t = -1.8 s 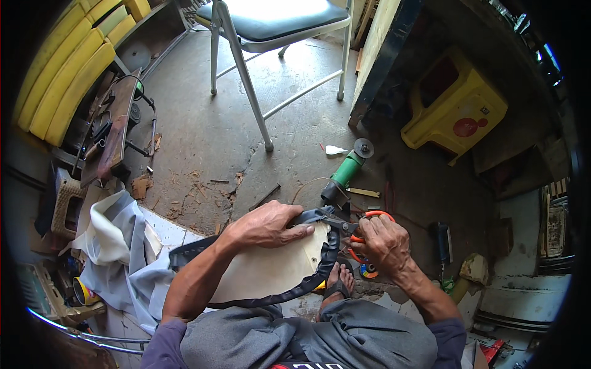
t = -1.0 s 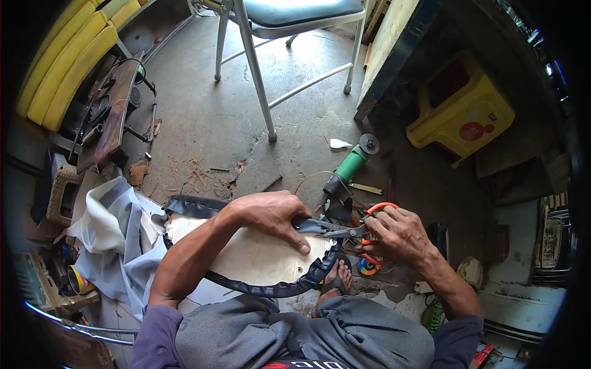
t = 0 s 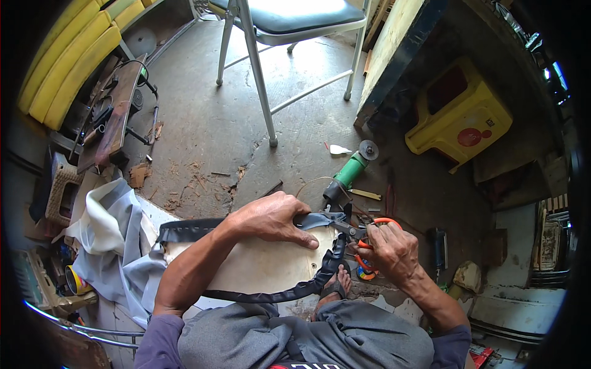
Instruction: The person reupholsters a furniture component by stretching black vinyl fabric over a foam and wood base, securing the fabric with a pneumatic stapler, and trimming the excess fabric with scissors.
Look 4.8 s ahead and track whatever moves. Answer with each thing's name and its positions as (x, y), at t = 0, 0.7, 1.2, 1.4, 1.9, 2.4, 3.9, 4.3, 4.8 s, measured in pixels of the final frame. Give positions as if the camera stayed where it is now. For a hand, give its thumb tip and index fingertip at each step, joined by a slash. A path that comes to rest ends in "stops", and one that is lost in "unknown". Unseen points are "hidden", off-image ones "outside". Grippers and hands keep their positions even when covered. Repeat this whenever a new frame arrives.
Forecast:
oval wooden panel with black vinyl cover: (255, 261) (253, 253) (259, 241) (256, 229) (326, 205) (318, 182) (320, 179) (324, 180) (331, 182)
orange-handled scissors: (361, 235) (352, 247) (345, 264) stops
blue pneumatic stapler: (437, 247) (437, 247) (437, 247) (437, 247) (437, 247) (440, 244) (370, 274) (370, 271) (372, 265)
left hand: (316, 248)/(295, 227) (290, 278)/(297, 247) (297, 238)/(293, 214) (299, 237)/(302, 211) (314, 240)/(315, 247) (305, 231)/(311, 215) (306, 226)/(310, 207) (307, 231)/(311, 211) (307, 239)/(312, 217)
right hand: (355, 249)/(371, 230) (358, 252)/(360, 234) (346, 259)/(353, 253) (342, 230)/(335, 221) (366, 244)/(361, 236) (434, 254)/(449, 242) (361, 290)/(368, 263) (362, 286)/(370, 262) (363, 283)/(372, 255)

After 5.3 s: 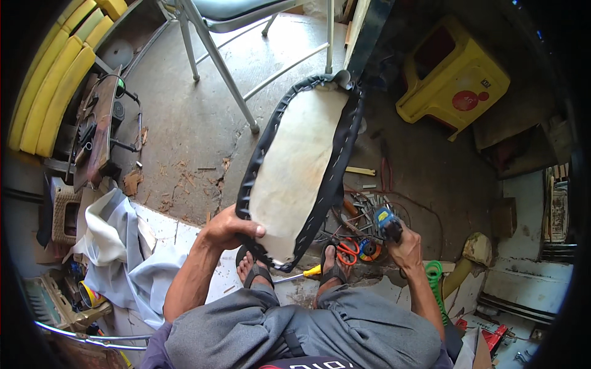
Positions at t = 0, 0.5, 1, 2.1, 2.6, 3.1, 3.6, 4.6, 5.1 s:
oval wooden panel with black vinyl cover: (297, 171) (290, 191) (270, 244) (278, 246) (289, 259) (288, 259) (289, 260) (290, 268) (289, 268)
orange-handled scissors: (344, 248) (342, 251) (364, 266) (355, 280) (351, 276) (351, 279) (353, 272) (353, 271) (355, 277)
blue pneumatic stapler: (390, 226) (417, 236) stops
left hand: (261, 233)/(276, 207) (229, 255)/(246, 230) (218, 257)/(229, 247) (337, 246)/(338, 243) (338, 247)/(337, 243) (337, 253)/(338, 249) (341, 255)/(341, 251) (327, 236)/(325, 236) (325, 243)/(323, 241)
right hand: (387, 238)/(394, 221) (343, 255)/(347, 238) (361, 273)/(367, 267) (350, 286)/(366, 277) (344, 282)/(363, 277) (355, 282)/(363, 278) (358, 272)/(362, 267) (359, 267)/(361, 265) (359, 287)/(363, 278)

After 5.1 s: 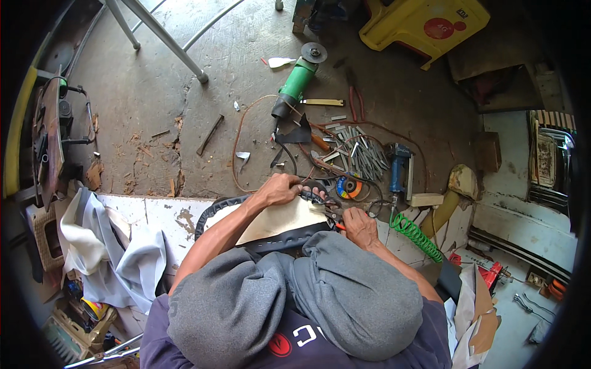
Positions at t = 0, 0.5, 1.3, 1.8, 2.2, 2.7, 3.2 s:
oval wooden panel with black vinyl cover: (268, 220) (266, 223) (266, 219) (261, 217) (259, 214) stops
orange-handled scissors: (339, 220) (336, 212) (345, 203) (340, 208) (350, 227) (343, 216) (342, 218)
black vinyl scrap: hidden (317, 192) (363, 122) stops
left hand: (301, 186)/(299, 184) (307, 190)/(299, 191) (301, 198)/(300, 187) (306, 197)/(307, 172) (306, 240)/(308, 234) (307, 230)/(308, 224) (310, 224)/(308, 219)
right hand: (345, 229)/(348, 219) (341, 214)/(344, 211) (330, 209)/(339, 206) (326, 214)/(331, 208) (351, 231)/(358, 216) (345, 218)/(347, 209) (343, 216)/(347, 211)

